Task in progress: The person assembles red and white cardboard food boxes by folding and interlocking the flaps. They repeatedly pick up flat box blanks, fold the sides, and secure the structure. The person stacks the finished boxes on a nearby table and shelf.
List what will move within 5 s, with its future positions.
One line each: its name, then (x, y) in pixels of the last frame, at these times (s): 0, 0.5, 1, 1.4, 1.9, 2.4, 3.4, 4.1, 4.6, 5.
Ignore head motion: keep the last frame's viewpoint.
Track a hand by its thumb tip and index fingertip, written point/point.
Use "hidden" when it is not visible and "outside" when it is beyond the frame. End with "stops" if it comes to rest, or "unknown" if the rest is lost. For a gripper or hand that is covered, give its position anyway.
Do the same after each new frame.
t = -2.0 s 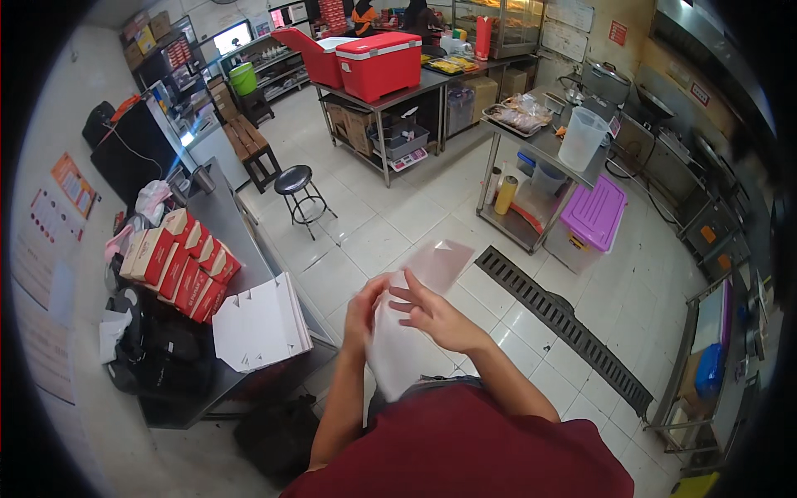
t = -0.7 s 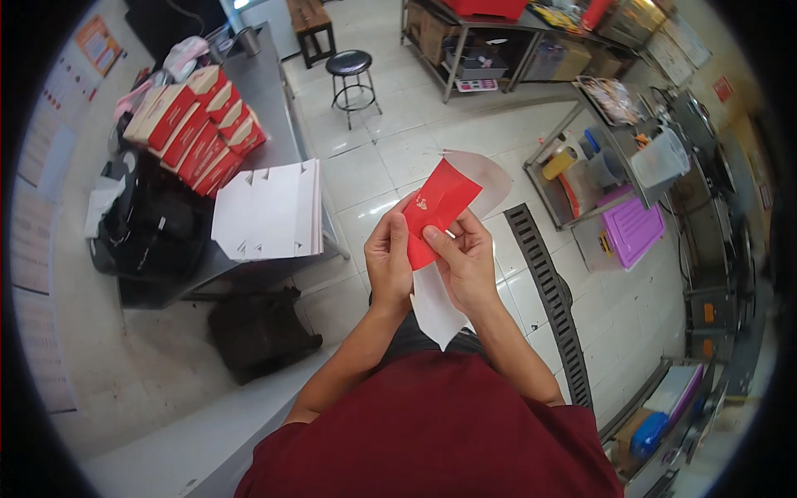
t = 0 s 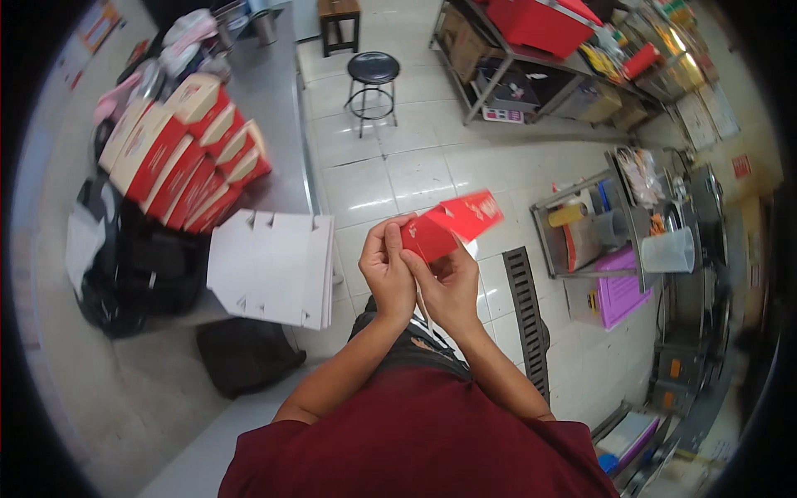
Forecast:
red and cream cardboard food box: (443, 234) (581, 282) (634, 379) (640, 400) (679, 396) (683, 407) (686, 405) (697, 387) (700, 379) (701, 363)
left hand: (394, 226)/(406, 219) (564, 258)/(566, 255) (637, 364)/(637, 360) (639, 393)/(646, 388) (671, 390)/(683, 391) (681, 403)/(690, 401) (691, 394)/(693, 385) (700, 382)/(698, 382) (703, 369)/(700, 370) (707, 358)/(703, 358)
right hand: (409, 254)/(419, 227) (561, 278)/(568, 272) (626, 374)/(629, 372) (639, 398)/(638, 396) (672, 413)/(672, 411) (682, 410)/(681, 410) (686, 408)/(684, 409) (694, 394)/(693, 396) (702, 383)/(701, 382) (699, 376)/(696, 376)

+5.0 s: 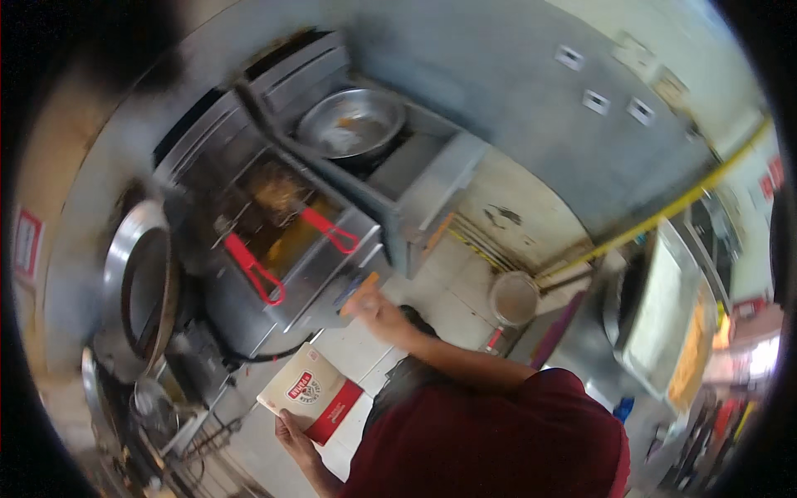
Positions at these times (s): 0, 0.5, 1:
red and cream cardboard food box: (311, 393) (316, 401) (317, 418)
small fryer basket with red handle: (285, 195) (278, 187) (269, 183)
left hand: (282, 411)/(293, 402) (300, 421)/(311, 418) (308, 440)/(322, 436)
right hand: (350, 311)/(354, 304) (314, 245)/(318, 248) (320, 247)/(322, 243)

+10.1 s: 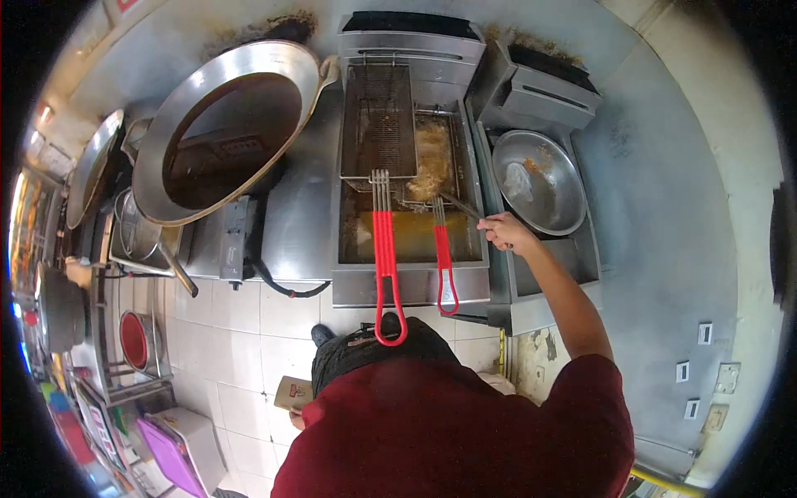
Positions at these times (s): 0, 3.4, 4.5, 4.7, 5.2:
red and cream cardboard food box: (294, 395) (285, 396) (283, 378) (281, 383) (276, 395)
long metal spoon: (458, 205) (484, 215) (481, 189) (466, 177) (464, 155)
right hand: (482, 224)/(483, 231) (509, 236)/(510, 235) (505, 229)/(510, 227) (484, 214)/(489, 211) (484, 203)/(488, 196)

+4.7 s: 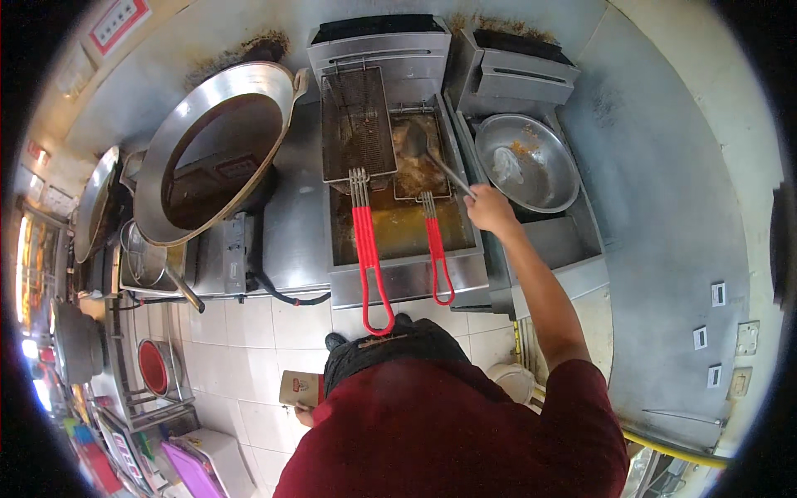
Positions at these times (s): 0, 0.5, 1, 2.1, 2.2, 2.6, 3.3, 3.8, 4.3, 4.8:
red and cream cardboard food box: (299, 396) (295, 408) (291, 422) (355, 480) (361, 484) outside outside outside outside outside
long metal spoon: (441, 166) (435, 145) (456, 189) (137, 296) (147, 279) (157, 285) hidden hidden hidden hidden
right hand: (467, 199)/(472, 196) (465, 189)/(468, 182) (477, 233)/(483, 221) (160, 295)/(160, 288) (172, 291)/(170, 284) (172, 306)/(171, 295) outside outside outside outside

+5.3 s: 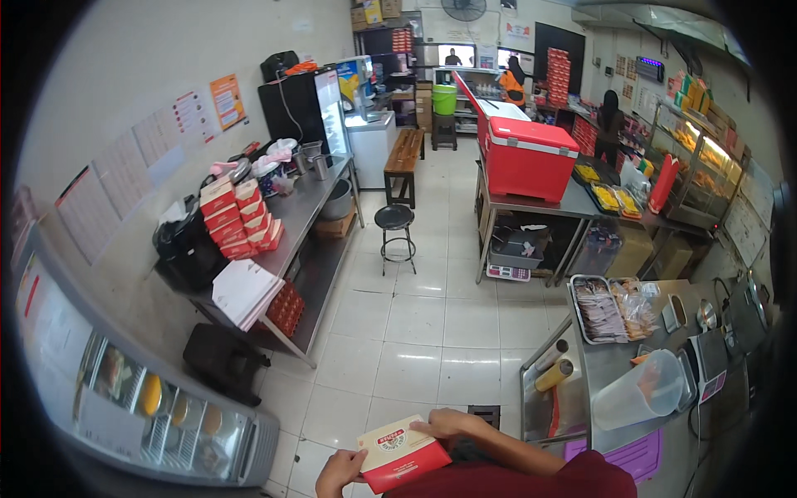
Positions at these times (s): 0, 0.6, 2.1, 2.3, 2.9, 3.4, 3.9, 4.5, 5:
red and cream cardboard food box: (402, 451) (334, 352) (316, 258) (309, 260) (314, 259) (311, 257) (312, 258) (259, 264) (257, 172)
left hand: (366, 452)/(363, 466) (301, 355)/(304, 366) (288, 256)/(301, 250) (283, 254)/(299, 250) (297, 247)/(306, 241) (295, 247)/(297, 247) (301, 242)/(299, 242) (244, 255)/(240, 256) (207, 240)/(214, 241)
right hand: (409, 427)/(437, 434) (343, 327)/(351, 331) (339, 252)/(351, 242) (335, 258)/(341, 243) (330, 248)/(344, 246) (330, 250)/(342, 252) (339, 247)/(342, 245) (278, 242)/(280, 239) (264, 171)/(270, 175)

